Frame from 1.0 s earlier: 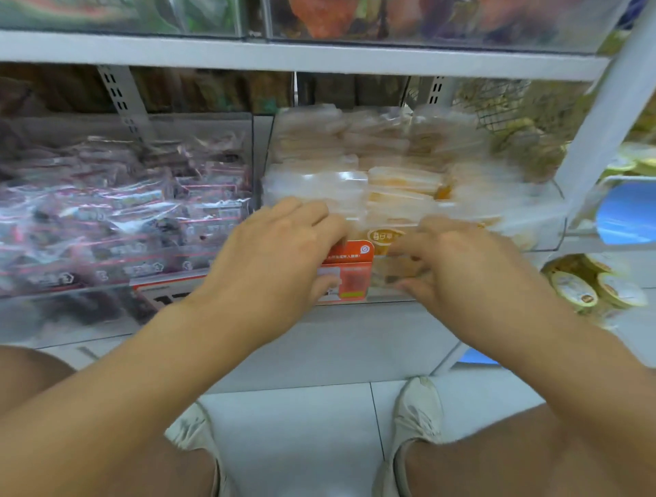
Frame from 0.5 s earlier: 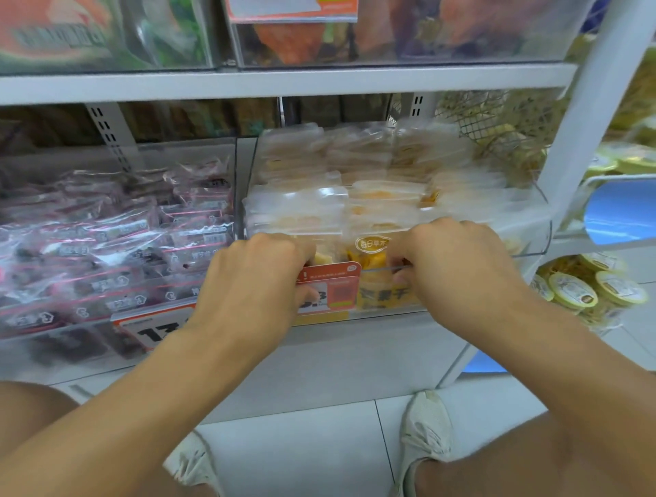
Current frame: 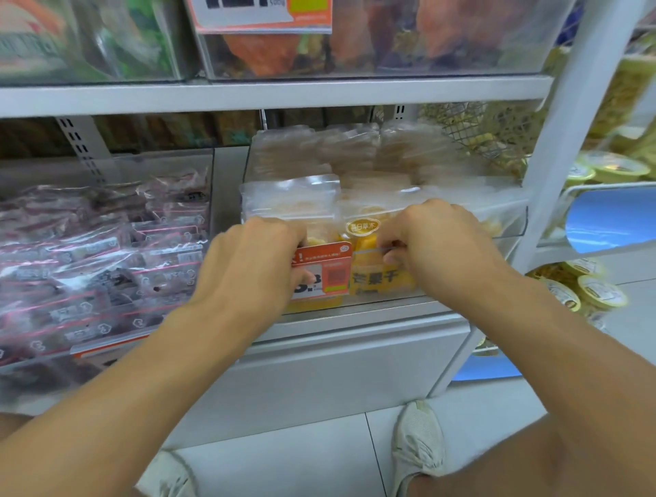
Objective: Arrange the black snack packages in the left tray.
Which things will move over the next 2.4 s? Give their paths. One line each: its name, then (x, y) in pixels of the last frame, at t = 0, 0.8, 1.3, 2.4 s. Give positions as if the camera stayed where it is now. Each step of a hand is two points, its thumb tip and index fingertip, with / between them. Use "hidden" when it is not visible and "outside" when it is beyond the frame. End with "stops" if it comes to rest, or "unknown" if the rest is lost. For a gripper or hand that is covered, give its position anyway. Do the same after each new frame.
clear tray of dried mango packets: (374, 210) (371, 216) (316, 216) (316, 216)
clear tray of black snack packages: (97, 268) (97, 268) (47, 260) (117, 239)
left hand: (321, 272)/(297, 254) (325, 288)/(307, 261) (95, 356)/(63, 334) (37, 318)/(32, 307)
right hand: (393, 254)/(392, 253) (460, 223)/(446, 219) (101, 349)/(115, 321) (150, 284)/(153, 280)

